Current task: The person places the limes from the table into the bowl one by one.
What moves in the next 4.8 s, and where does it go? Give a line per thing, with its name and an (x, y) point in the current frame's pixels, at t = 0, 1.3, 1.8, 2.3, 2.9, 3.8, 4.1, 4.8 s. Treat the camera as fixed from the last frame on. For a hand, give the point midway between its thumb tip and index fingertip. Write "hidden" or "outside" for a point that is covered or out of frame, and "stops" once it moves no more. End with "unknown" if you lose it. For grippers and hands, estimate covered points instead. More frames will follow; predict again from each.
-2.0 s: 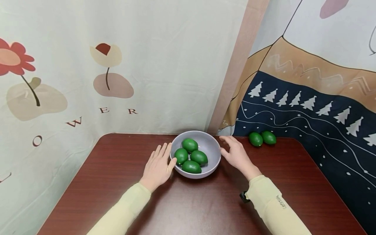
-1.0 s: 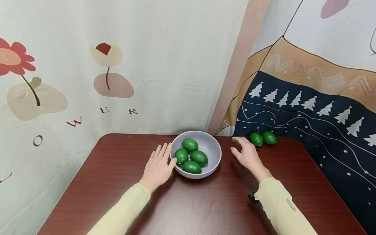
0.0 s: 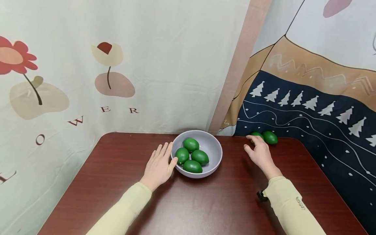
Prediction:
green lime: (257, 138) (257, 138) (257, 138) (257, 138) (256, 139) (253, 140) (253, 142) (251, 144)
right hand: (242, 141) (254, 137) (256, 137) (255, 137) (253, 137) (250, 140) (249, 141) (248, 145)

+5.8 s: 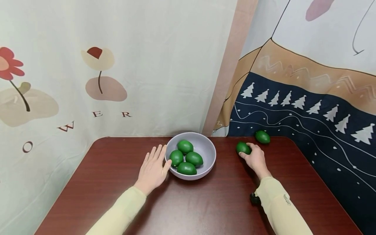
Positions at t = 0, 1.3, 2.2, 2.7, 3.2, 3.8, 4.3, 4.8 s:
green lime: (243, 149) (238, 148) (231, 144) (228, 143) (223, 143) (219, 142) (215, 142) (210, 142)
right hand: (239, 149) (234, 147) (227, 143) (225, 142) (220, 142) (216, 141) (211, 141) (206, 142)

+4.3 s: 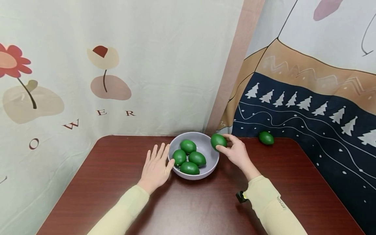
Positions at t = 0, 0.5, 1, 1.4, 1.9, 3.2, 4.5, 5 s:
green lime: (219, 142) (213, 143) (209, 143) (207, 144) (204, 145) (202, 145) (202, 148) (203, 149)
right hand: (215, 141) (209, 142) (204, 143) (202, 144) (198, 144) (195, 144) (197, 144) (202, 142)

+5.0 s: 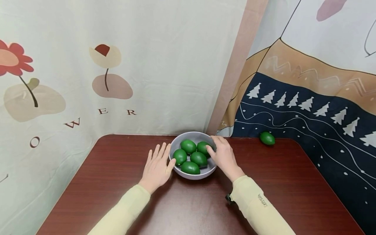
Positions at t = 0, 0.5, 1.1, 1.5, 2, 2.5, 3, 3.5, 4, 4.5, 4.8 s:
right hand: (203, 142) (210, 141) (221, 142) (228, 141) (238, 142) (247, 141) (253, 140) (259, 140) (264, 136) (267, 135) (268, 135)

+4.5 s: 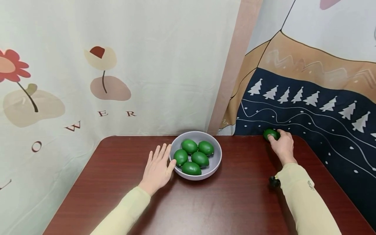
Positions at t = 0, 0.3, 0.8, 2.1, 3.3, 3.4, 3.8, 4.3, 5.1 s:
green lime: (271, 135) (271, 135) (270, 135) (265, 138) (262, 144) (262, 143) (261, 145) (259, 145) (255, 141)
right hand: (270, 133) (272, 132) (271, 133) (263, 137) (257, 142) (257, 143) (256, 144) (255, 144) (251, 139)

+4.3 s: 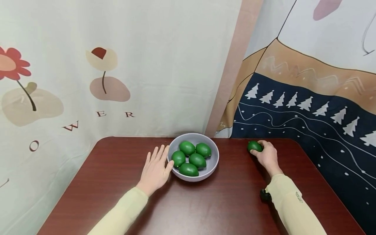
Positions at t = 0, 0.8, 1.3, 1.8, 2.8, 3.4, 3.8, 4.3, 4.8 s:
green lime: (255, 148) (251, 143) (247, 140) (242, 139) (232, 141) (226, 146) (221, 147) (217, 149) (213, 150)
right hand: (251, 147) (248, 142) (243, 139) (239, 138) (229, 141) (222, 145) (217, 147) (212, 149) (207, 148)

